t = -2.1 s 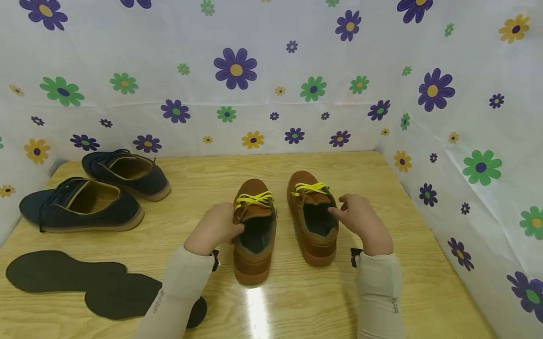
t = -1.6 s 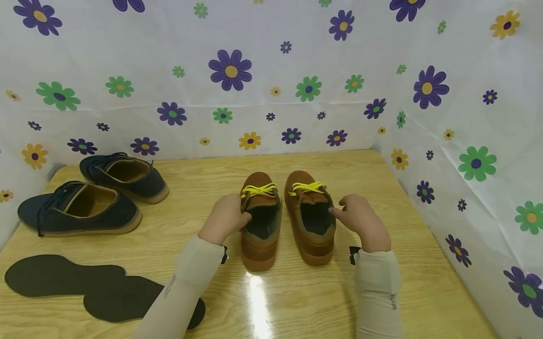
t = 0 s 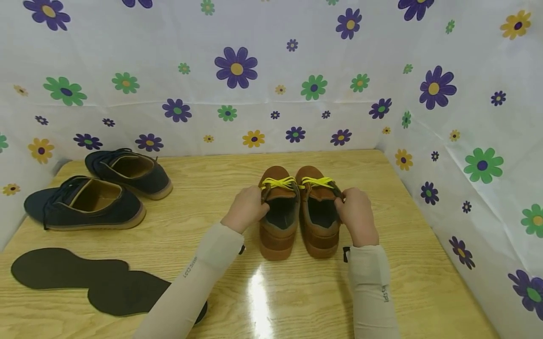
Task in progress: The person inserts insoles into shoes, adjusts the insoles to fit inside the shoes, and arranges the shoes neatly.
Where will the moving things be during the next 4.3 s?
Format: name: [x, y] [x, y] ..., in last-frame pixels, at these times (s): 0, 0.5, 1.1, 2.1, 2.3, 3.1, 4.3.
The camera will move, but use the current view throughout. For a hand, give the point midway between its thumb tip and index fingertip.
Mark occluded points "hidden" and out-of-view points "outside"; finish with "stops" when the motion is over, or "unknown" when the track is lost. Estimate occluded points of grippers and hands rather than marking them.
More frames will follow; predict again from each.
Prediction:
navy blue shoe: [130, 173] [130, 173] [130, 173] [130, 173] [130, 173] [130, 173] [158, 189]
left hand: [256, 205] [245, 207] [195, 197] [105, 191] [102, 192] [96, 194] [138, 194]
right hand: [326, 200] [315, 196] [236, 210] [154, 192] [148, 186] [140, 182] [161, 204]

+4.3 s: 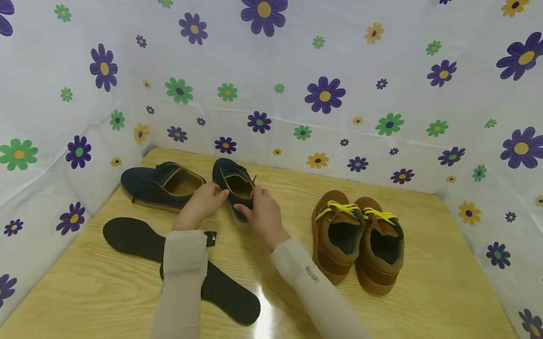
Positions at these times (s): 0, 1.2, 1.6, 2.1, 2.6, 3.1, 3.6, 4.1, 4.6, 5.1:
navy blue shoe: [235, 187] [287, 216] [296, 221] [300, 221] [299, 222] [305, 238] stops
black insole: [216, 287] [216, 287] [216, 287] [216, 287] [216, 287] [216, 287] [216, 287] [215, 290] [243, 287] [282, 267]
left hand: [220, 189] [264, 205] [269, 212] [271, 212] [271, 217] [255, 220] [184, 255] [179, 259] [204, 237] [245, 221]
right hand: [237, 201] [275, 239] [280, 247] [283, 249] [282, 251] [280, 250] [291, 248] [297, 249] [299, 248] [293, 248]

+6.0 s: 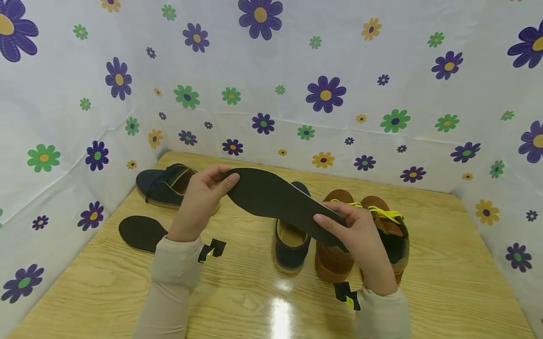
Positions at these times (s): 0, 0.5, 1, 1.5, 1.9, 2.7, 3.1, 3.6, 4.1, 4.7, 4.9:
navy blue shoe: [292, 233] [292, 233] [292, 233] [292, 233] [292, 233] [293, 227] [292, 225] [293, 218] stops
black insole: [288, 204] [308, 206] [319, 221] [315, 207] [313, 204] [324, 266] [306, 267] [290, 246] [287, 239] [283, 242] [284, 233]
left hand: [232, 175] [258, 187] [282, 213] [288, 204] [293, 203] [292, 213] [291, 207] stops
right hand: [304, 209] [320, 209] [325, 218] [307, 211] [302, 205] [318, 250] [303, 249] [288, 234] [283, 226] [280, 237] [279, 248]

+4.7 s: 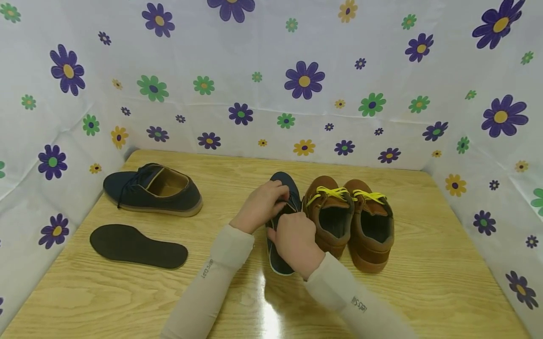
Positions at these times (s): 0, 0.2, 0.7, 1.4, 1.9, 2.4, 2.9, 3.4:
black insole: [278, 241] [279, 232] [282, 230] [280, 226] [280, 227] stops
right hand: [269, 232] [269, 243] [272, 243] [270, 226] [273, 236] [272, 225] [280, 227] [280, 221]

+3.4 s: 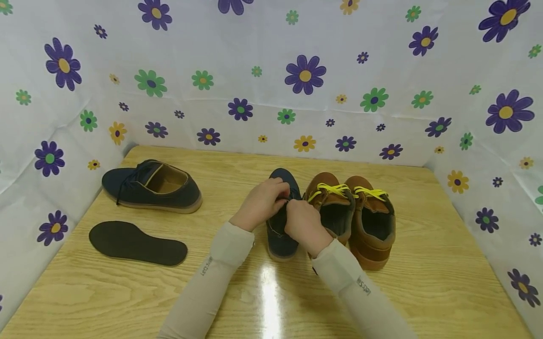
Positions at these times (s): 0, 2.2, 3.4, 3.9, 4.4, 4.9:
left hand: [277, 199] [274, 203] [138, 163] [126, 181] [131, 187] [136, 190]
right hand: [281, 218] [266, 228] stops

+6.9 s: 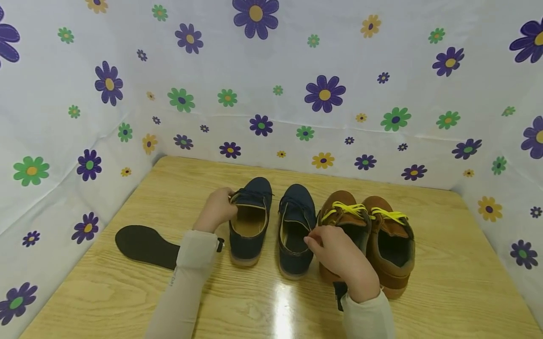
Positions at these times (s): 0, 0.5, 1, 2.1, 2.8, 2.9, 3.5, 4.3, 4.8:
left hand: [228, 200] [231, 202] [232, 204] [225, 215] [135, 223] [130, 229] [127, 236] [123, 229] [129, 214]
right hand: [295, 238] [293, 238] [293, 238] [287, 241] stops

